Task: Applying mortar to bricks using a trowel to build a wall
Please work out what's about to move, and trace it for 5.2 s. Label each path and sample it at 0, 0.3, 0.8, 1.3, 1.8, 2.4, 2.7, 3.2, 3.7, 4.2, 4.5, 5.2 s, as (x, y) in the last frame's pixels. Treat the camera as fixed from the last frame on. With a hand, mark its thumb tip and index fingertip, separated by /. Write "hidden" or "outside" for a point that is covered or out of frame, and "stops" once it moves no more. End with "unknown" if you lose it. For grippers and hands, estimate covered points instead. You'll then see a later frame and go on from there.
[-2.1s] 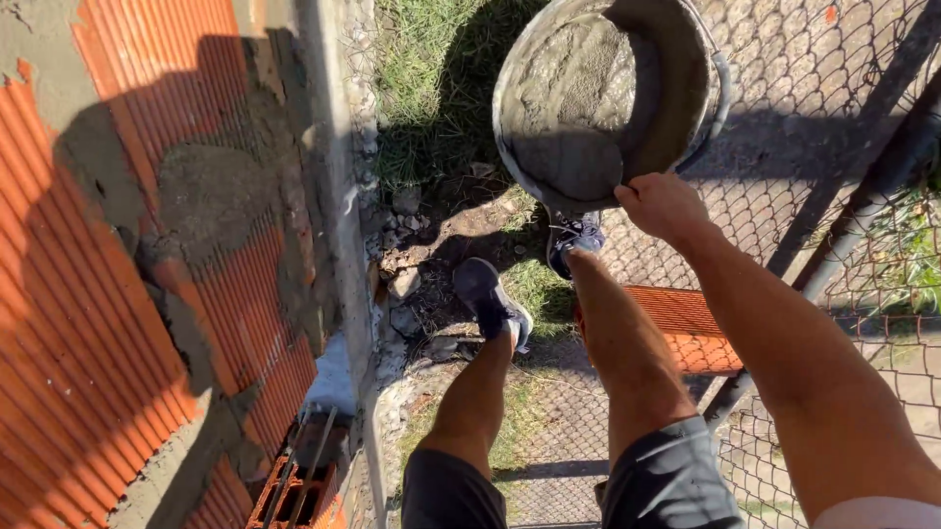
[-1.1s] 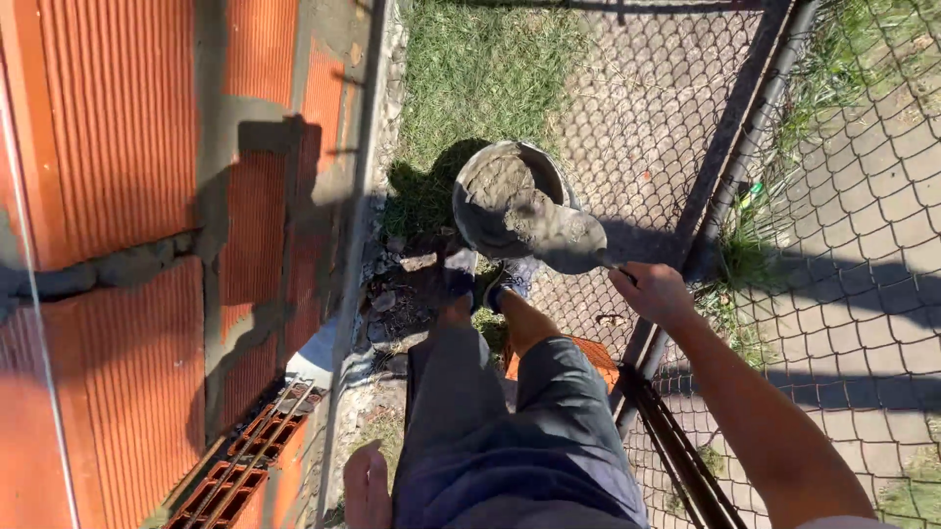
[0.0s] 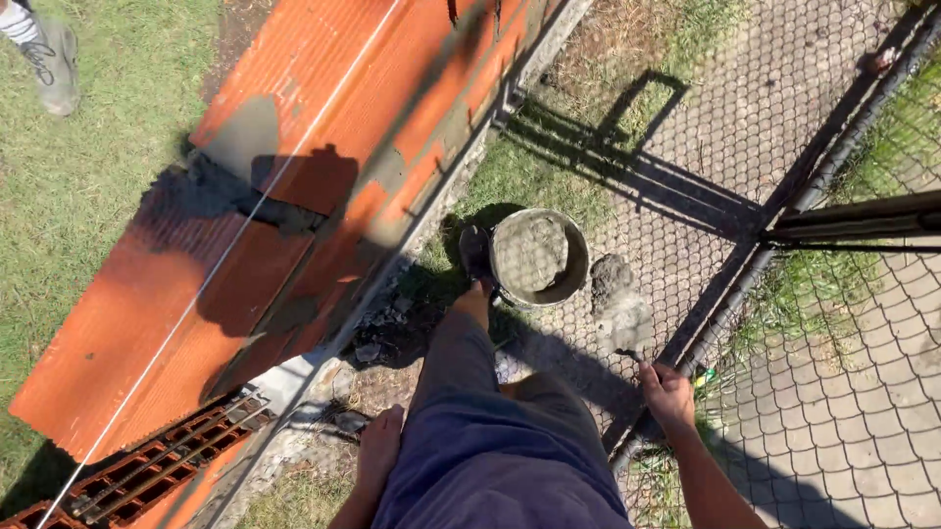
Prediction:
steel masonry trowel: (625, 323) (630, 289) outside outside outside outside outside outside outside outside outside (787, 70)
left hand: (394, 402)/(399, 419) (397, 341)/(407, 355) (390, 270)/(406, 287) (505, 336)/(513, 341) (405, 276)/(408, 276) (423, 347)/(432, 357) (413, 316)/(429, 337) (408, 334)/(426, 347) (410, 324)/(426, 332) (405, 327)/(421, 339) (415, 322)/(431, 331) (508, 373)/(513, 373)
right hand: (639, 360)/(635, 370) (664, 328)/(669, 346) (712, 5)/(742, 40) outside outside outside outside (426, 13)/outside outside outside outside (776, 137)/(772, 150)

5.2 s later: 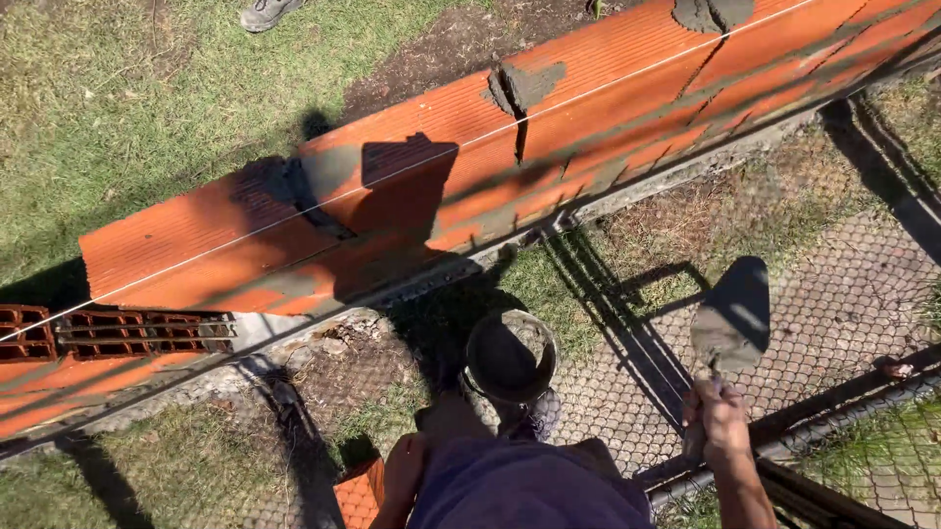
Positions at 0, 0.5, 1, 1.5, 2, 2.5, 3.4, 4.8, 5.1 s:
steel masonry trowel: (731, 331) (776, 425) (653, 450) (686, 507) (675, 422) (639, 378) (620, 398) (583, 9) outside
round mortar bucket: (510, 356) (510, 356) (510, 356) (549, 357) (633, 371) stops
left hand: (418, 432)/(424, 436) (472, 437)/(464, 437) (465, 402)/(458, 386) (565, 363)/(560, 369) (640, 375)/(633, 377) (471, 434)/(463, 411) (480, 404)/(468, 391) (382, 362)/(396, 372) (377, 385)/(391, 398)
right hand: (704, 374)/(696, 382) (729, 456)/(727, 469) (642, 486)/(619, 499) outside (674, 457)/(679, 472) (626, 403)/(634, 395) (636, 415)/(638, 431) (642, 23)/(666, 19) (692, 34)/(675, 51)

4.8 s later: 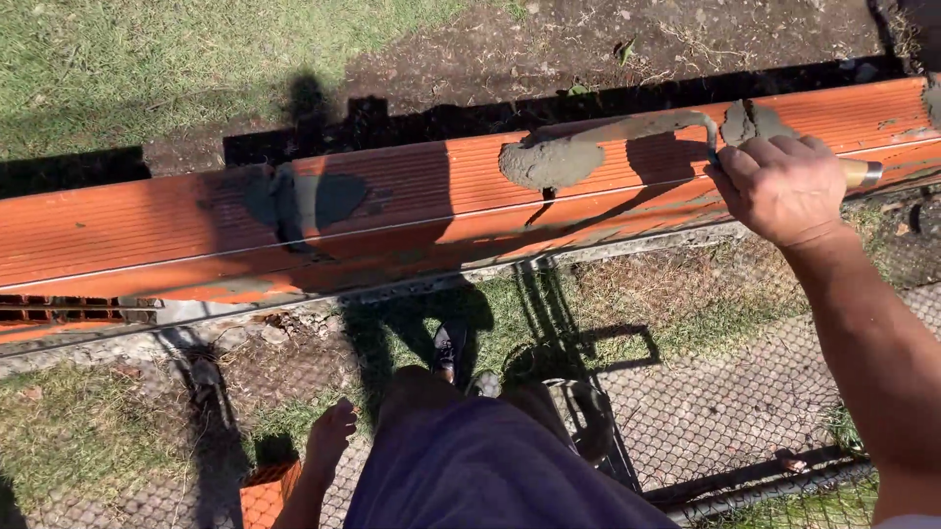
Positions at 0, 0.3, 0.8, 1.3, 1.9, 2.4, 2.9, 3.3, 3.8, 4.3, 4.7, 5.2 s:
steel masonry trowel: (654, 125) (724, 119) (628, 140) (546, 140) (540, 161) (573, 146) (547, 156) (532, 158) (592, 146) (544, 147) (538, 166) (563, 148)
left hand: (344, 401)/(355, 410) (332, 422)/(343, 434) (291, 338)/(300, 352) (252, 344)/(261, 365) (253, 326)/(265, 344) (252, 330)/(260, 346) (253, 326)/(263, 343) (250, 322)/(255, 339) (255, 325)/(260, 341) stops
right hand: (708, 162)/(733, 168) (758, 200)/(734, 203) (585, 237)/(588, 245) (504, 252)/(509, 260) (500, 251)/(512, 253) (532, 240)/(535, 255) (511, 252)/(514, 259) (488, 252)/(509, 250) (562, 238)/(566, 246) (512, 248)/(517, 257) (505, 267)/(512, 266) (528, 241)/(531, 255)

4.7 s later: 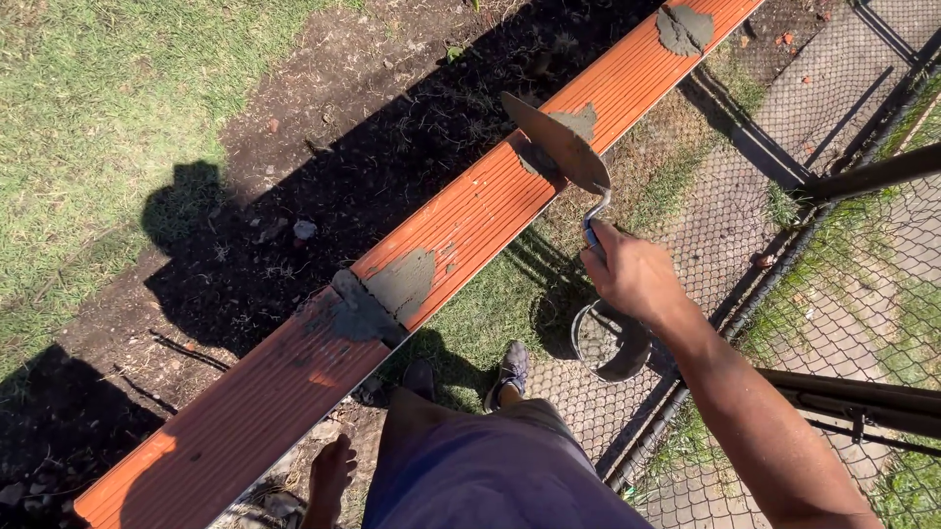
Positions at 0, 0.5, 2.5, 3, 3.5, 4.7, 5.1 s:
steel masonry trowel: (570, 153) (584, 127) (607, 354) (683, 345) (686, 88) (596, 144) (600, 135)
right hand: (592, 250)/(593, 245) (596, 218)/(604, 228) (622, 368)/(627, 378) (715, 368)/(717, 380) (741, 135)/(751, 136) (641, 200)/(656, 219) (632, 209)/(639, 227)

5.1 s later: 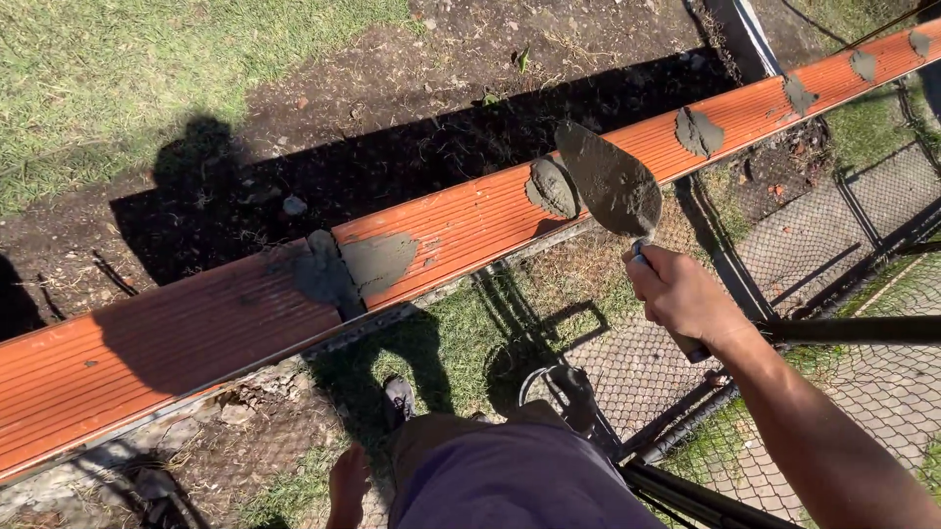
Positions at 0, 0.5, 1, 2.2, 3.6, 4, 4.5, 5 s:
steel masonry trowel: (619, 193) (601, 197) (616, 186) (599, 184) (606, 184) (591, 192) (611, 188) (608, 185)
right hand: (630, 270)/(631, 289) (610, 271)/(617, 292) (622, 259)/(627, 284) (601, 254)/(607, 276) (604, 258)/(610, 280) (591, 266)/(600, 288) (615, 253)/(620, 276) (605, 255)/(613, 279)

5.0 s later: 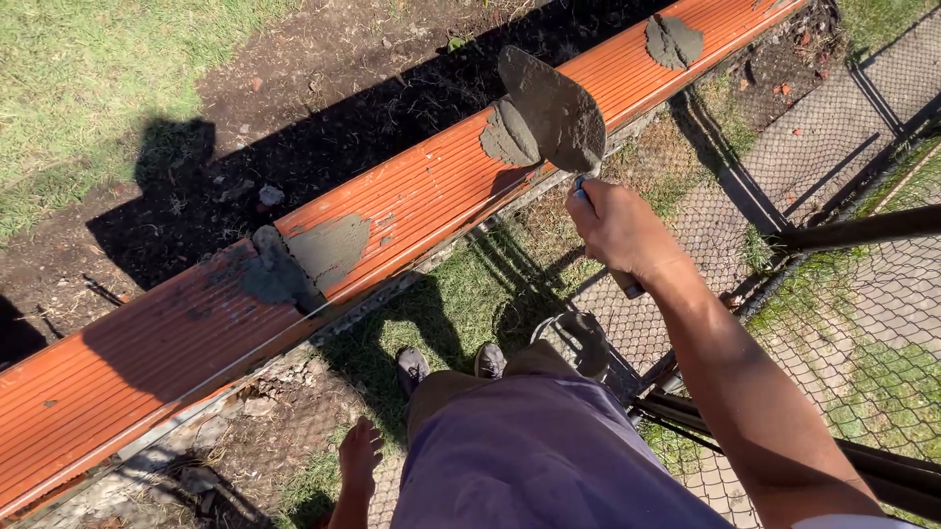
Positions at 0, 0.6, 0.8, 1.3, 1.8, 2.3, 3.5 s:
steel masonry trowel: (563, 123) (553, 124) (554, 121) (606, 105) (587, 108) (550, 105) hidden
left hand: (366, 419)/(377, 424) (374, 407)/(384, 414) (371, 407)/(384, 417) (362, 423)/(376, 428) (359, 447)/(367, 449) (450, 427)/(452, 429) (412, 394)/(414, 402)
right hand: (571, 202)/(583, 227) (552, 206)/(569, 230) (551, 209)/(569, 230) (667, 149)/(666, 182) (660, 93)/(677, 114) (596, 57)/(603, 62) unknown

